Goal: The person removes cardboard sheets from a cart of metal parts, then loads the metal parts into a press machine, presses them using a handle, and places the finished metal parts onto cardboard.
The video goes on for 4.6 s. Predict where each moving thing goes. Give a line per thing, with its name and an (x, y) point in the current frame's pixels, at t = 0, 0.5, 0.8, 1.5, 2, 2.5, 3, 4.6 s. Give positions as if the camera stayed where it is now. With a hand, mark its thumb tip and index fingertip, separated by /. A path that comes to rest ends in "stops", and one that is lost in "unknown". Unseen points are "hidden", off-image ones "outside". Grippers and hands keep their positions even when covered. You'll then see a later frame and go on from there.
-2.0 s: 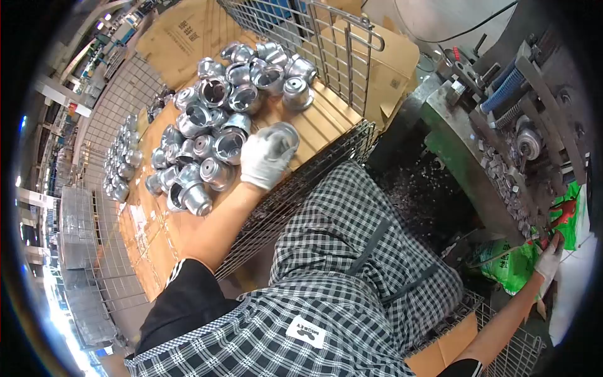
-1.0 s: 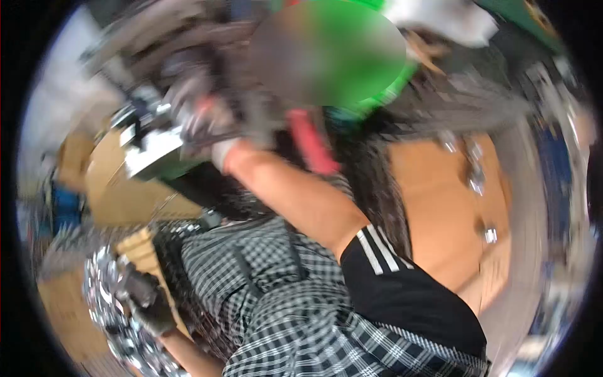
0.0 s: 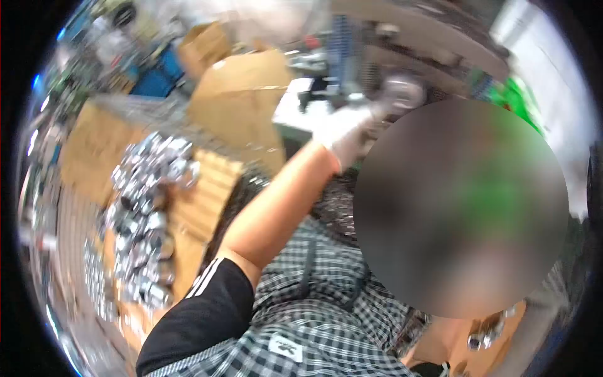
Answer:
red-grip press lever: (488, 186) (497, 170) (499, 170) (459, 239) (459, 239) (459, 239) (494, 215) (461, 257)
shiny metal cup: (402, 93) (406, 88) (406, 88) (406, 88) (411, 239) (494, 348) hidden hidden
shiny metal cup: (185, 172) (183, 165) (201, 187) (234, 185) (273, 181) (395, 98) (410, 91) (410, 91)
left hand: (384, 108)/(386, 114) (188, 168)/(174, 163) (202, 181)/(189, 173) (204, 185)/(239, 181) (255, 178)/(295, 173) (393, 97)/(398, 109) (347, 115)/(360, 123) (199, 196)/(245, 179)
right hand: (496, 229)/(511, 216) (512, 158)/(508, 147) (511, 156)/(508, 147) (446, 189)/(411, 173) (418, 240)/(410, 225) (484, 286)/(501, 267) (515, 205)/(522, 195) (428, 168)/(425, 147)

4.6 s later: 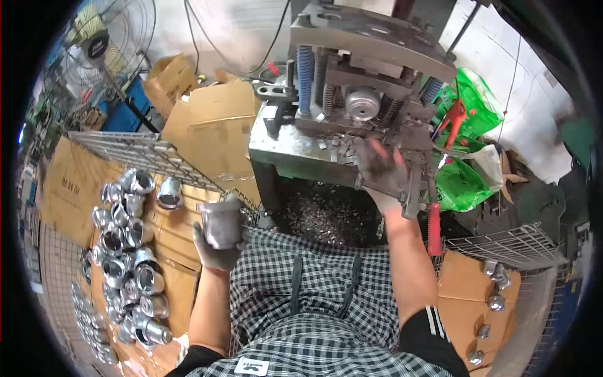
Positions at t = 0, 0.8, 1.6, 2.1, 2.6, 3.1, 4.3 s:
red-grip press lever: (434, 229) (434, 229) (436, 222) (466, 161) (453, 161) (452, 161) (418, 225)
shiny metal cup: (363, 104) (464, 313) hidden hidden hidden hidden hidden
shiny metal cup: (222, 222) (333, 140) (361, 105) (360, 106) (360, 106) (360, 106) (462, 318)
shiny metal cup: (170, 193) (170, 193) (170, 193) (170, 193) (167, 195) (174, 230) (296, 172)
left hand: (188, 221)/(227, 202) (308, 129)/(340, 138) (345, 92)/(357, 98) (266, 187)/(283, 192) (163, 183)/(171, 178) (147, 240)/(171, 213) (283, 168)/(300, 168)
right hand: (388, 167)/(381, 149) (472, 309)/(461, 304) (431, 219)/(454, 204) (462, 154)/(462, 146) (459, 149)/(457, 144) (457, 153)/(458, 146) (470, 306)/(463, 296)

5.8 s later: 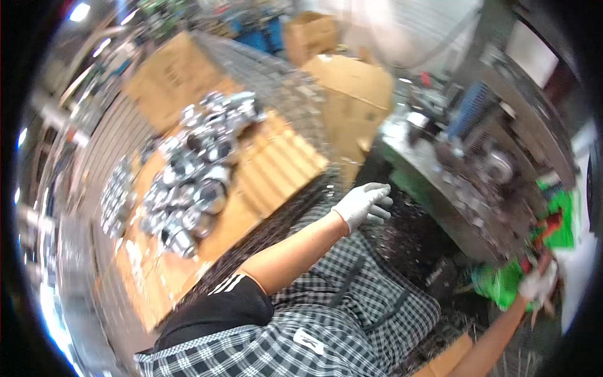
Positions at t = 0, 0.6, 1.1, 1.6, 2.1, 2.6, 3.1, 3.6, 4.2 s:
red-grip press lever: (539, 264) (530, 257) (522, 274) (490, 309) (490, 309) (490, 309) (522, 280) (534, 261) (535, 262)
shiny metal cup: (497, 167) (497, 167) (497, 167) (497, 167) (445, 307) hidden hidden hidden hidden
shiny metal cup: (222, 151) (224, 149) (255, 173) (339, 205) (392, 202) (497, 175) (500, 168) stops
shiny metal cup: (210, 196) (210, 196) (210, 196) (210, 196) (210, 196) (210, 196) (210, 196) (211, 195) (244, 194)
left hand: (388, 186)/(389, 186) (244, 151)/(225, 152) (231, 170)/(261, 156) (313, 181)/(355, 187) (375, 180)/(398, 190) (492, 152)/(497, 177) (432, 197)/(434, 203) (231, 206)/(208, 199) (211, 205)/(227, 182)
right hand: (543, 258)/(546, 250) (544, 250)/(541, 244) (533, 270)/(535, 263) (509, 209)/(485, 188) (458, 320)/(452, 300) (490, 334)/(505, 326) (541, 282)/(550, 275) (548, 253)/(548, 244) (545, 259)/(553, 250)

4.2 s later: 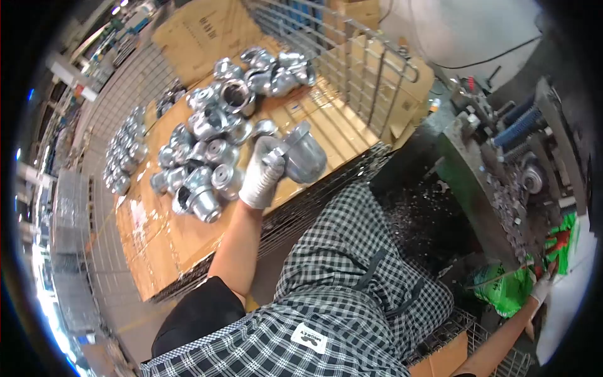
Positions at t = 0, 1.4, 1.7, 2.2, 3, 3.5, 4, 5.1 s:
red-grip press lever: (539, 271) (507, 310) (507, 310) (519, 311) (536, 281) (536, 278) (504, 315) (504, 315)
shiny metal cup: (533, 178) outside outside hidden hidden hidden hidden hidden
shiny metal cup: (301, 155) (490, 194) (533, 191) stops
shiny metal cup: (266, 131) (266, 131) (266, 131) (266, 131) (262, 134) (265, 124) (384, 140) (539, 195)
left hand: (273, 160)/(285, 138) (491, 181)/(484, 196) (536, 174)/(533, 196) (514, 179)/(510, 192) (258, 122)/(275, 126) (260, 121)/(264, 126) (363, 116)/(398, 129) (547, 180)/(538, 184)
right hand: (548, 271)/(555, 264) outside (497, 359)/(504, 351) (539, 309)/(546, 305) (551, 276)/(549, 269) (550, 276)/(553, 271) (520, 257)/(507, 234) (491, 362)/(496, 356)

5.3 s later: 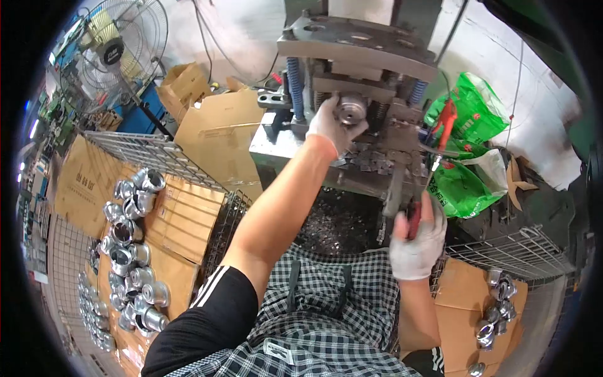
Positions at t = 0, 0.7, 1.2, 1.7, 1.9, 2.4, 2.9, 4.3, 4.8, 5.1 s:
red-grip press lever: (415, 219) (448, 163) (446, 162) (421, 231) (421, 231) (421, 231) (421, 231) (449, 219) (460, 164) (466, 159)
shiny metal cup: (351, 110) (353, 110) (353, 110) (353, 110) (353, 110) (355, 112) (457, 332) hidden hidden hidden
shiny metal cup: (125, 232) (125, 232) (122, 230) (142, 218) (154, 195) (206, 234) (272, 184) (361, 111) stops
left hand: (332, 102)/(343, 104) (153, 231)/(145, 234) (129, 219)/(126, 223) (151, 231)/(139, 232) (163, 216)/(143, 203) (181, 242)/(208, 217) (256, 183)/(279, 181) (342, 102)/(365, 113) (201, 220)/(205, 220) (141, 250)/(122, 243)
right hand: (410, 221)/(437, 199) (462, 143)/(458, 141) (463, 141)/(463, 137) (460, 219)/(445, 212) (403, 204)/(376, 203) (372, 113)/(357, 111) (465, 330)/(456, 325) (464, 211)/(473, 200) (472, 148)/(468, 142) (476, 145)/(474, 139)

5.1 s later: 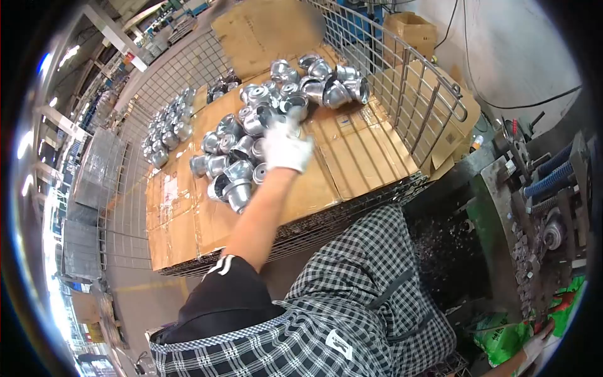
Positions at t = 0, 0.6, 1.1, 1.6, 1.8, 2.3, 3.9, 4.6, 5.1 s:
red-grip press lever: (539, 327) (536, 328) (506, 351) (506, 351) (506, 351) (506, 351) (532, 336) (518, 359) (518, 359)
shiny metal cup: (553, 233) (553, 233) (553, 233) (482, 329) outside hidden hidden hidden hidden
shiny metal cup: (259, 121) (247, 119) (383, 142) (457, 212) (520, 229) (547, 217) (555, 235) (540, 220) outside
shiny metal cup: hidden hidden hidden hidden hidden hidden (315, 119) (433, 232) (522, 219)
left hand: (309, 137)/(294, 112) (257, 123)/(254, 113) (382, 132)/(417, 144) (476, 234)/(478, 220) (529, 255)/(532, 238) (565, 243)/(553, 220) (316, 121)/(309, 114) (427, 214)/(444, 228) (516, 224)/(513, 221)
right hand: (551, 327)/(553, 320) (549, 325)/(550, 323) (529, 287)/(527, 268) (488, 336)/(482, 321) outside (507, 361)/(521, 363) (544, 334)/(550, 332) (557, 256)/(552, 237) outside

